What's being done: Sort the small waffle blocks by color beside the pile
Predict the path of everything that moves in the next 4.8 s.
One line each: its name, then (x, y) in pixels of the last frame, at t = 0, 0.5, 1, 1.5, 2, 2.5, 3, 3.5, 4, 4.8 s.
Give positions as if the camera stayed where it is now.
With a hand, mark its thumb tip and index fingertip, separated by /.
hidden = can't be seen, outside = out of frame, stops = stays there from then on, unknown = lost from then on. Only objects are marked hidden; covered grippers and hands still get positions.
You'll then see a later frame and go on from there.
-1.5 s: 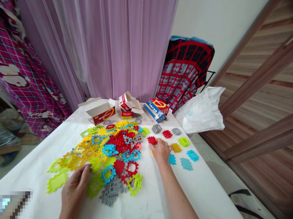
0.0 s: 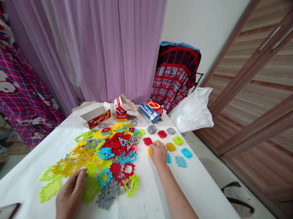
left hand: (84, 173)/(85, 172) (84, 173)/(85, 172) (84, 173)/(85, 172) (84, 174)/(85, 172) (84, 173)/(85, 172) (85, 173)/(85, 171) (84, 173)/(87, 171) (95, 164)/(97, 162) (111, 150)/(114, 145) (116, 156)/(119, 153)
right hand: (152, 148)/(149, 147) (151, 148)/(148, 147) (151, 149)/(147, 147) (150, 148)/(147, 148) (150, 148)/(147, 147) (148, 163)/(143, 159) (145, 165)/(140, 163) stops

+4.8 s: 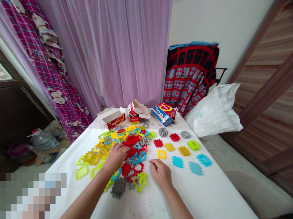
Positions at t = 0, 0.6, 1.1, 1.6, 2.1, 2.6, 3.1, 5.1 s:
red waffle block with round opening: hidden (138, 160) (138, 160) (142, 163) (143, 163) (153, 165) (154, 165) (175, 136)
left hand: (128, 152)/(130, 151) (118, 159)/(122, 154) (101, 164)/(104, 159) (101, 164)/(104, 159) (102, 165)/(104, 160) (102, 165)/(104, 160) (101, 165)/(104, 160) (100, 165)/(101, 161)
right hand: (154, 164)/(149, 163) (153, 164)/(149, 162) (142, 167)/(145, 159) (147, 165)/(147, 159) (148, 168)/(145, 159) (156, 172)/(157, 166) (157, 172)/(158, 166) (182, 139)/(179, 140)

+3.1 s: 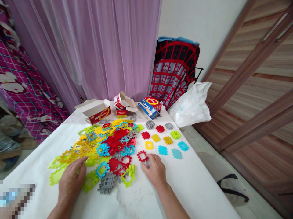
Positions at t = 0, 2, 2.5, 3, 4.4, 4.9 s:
red waffle block with round opening: (142, 156) (160, 128) stops
right hand: (145, 162)/(145, 157) (167, 131)/(164, 131) (164, 132)/(161, 134) (166, 131)/(164, 133) (159, 131)/(164, 126) (162, 130)/(165, 126)

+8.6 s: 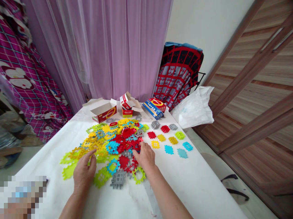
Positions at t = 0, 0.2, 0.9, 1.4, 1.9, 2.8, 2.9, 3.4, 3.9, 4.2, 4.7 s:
red window-pattern waffle block: (136, 148) (139, 147) (167, 127) stops
right hand: (135, 150)/(139, 146) (137, 151)/(140, 144) (167, 129)/(172, 125) (165, 130)/(170, 124) (166, 130)/(169, 125) (170, 128)/(171, 124) (173, 128)/(172, 125) (151, 147)/(148, 147) (128, 151)/(127, 146) (133, 142)/(131, 143) (148, 145)/(145, 144)

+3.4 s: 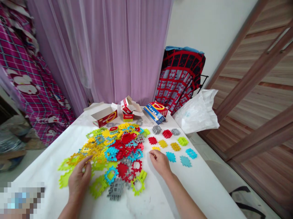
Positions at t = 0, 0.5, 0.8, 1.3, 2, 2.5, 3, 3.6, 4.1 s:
small red waffle block: hidden hidden hidden (142, 159) (142, 158) (139, 154) (139, 156) (140, 152) (136, 155)
right hand: (152, 154)/(148, 154) (127, 157)/(127, 152) (133, 149)/(131, 149) (149, 152)/(145, 151) (140, 163)/(143, 152) (148, 156)/(143, 150) (139, 161)/(142, 156) (141, 161)/(142, 152) (142, 160)/(142, 153)

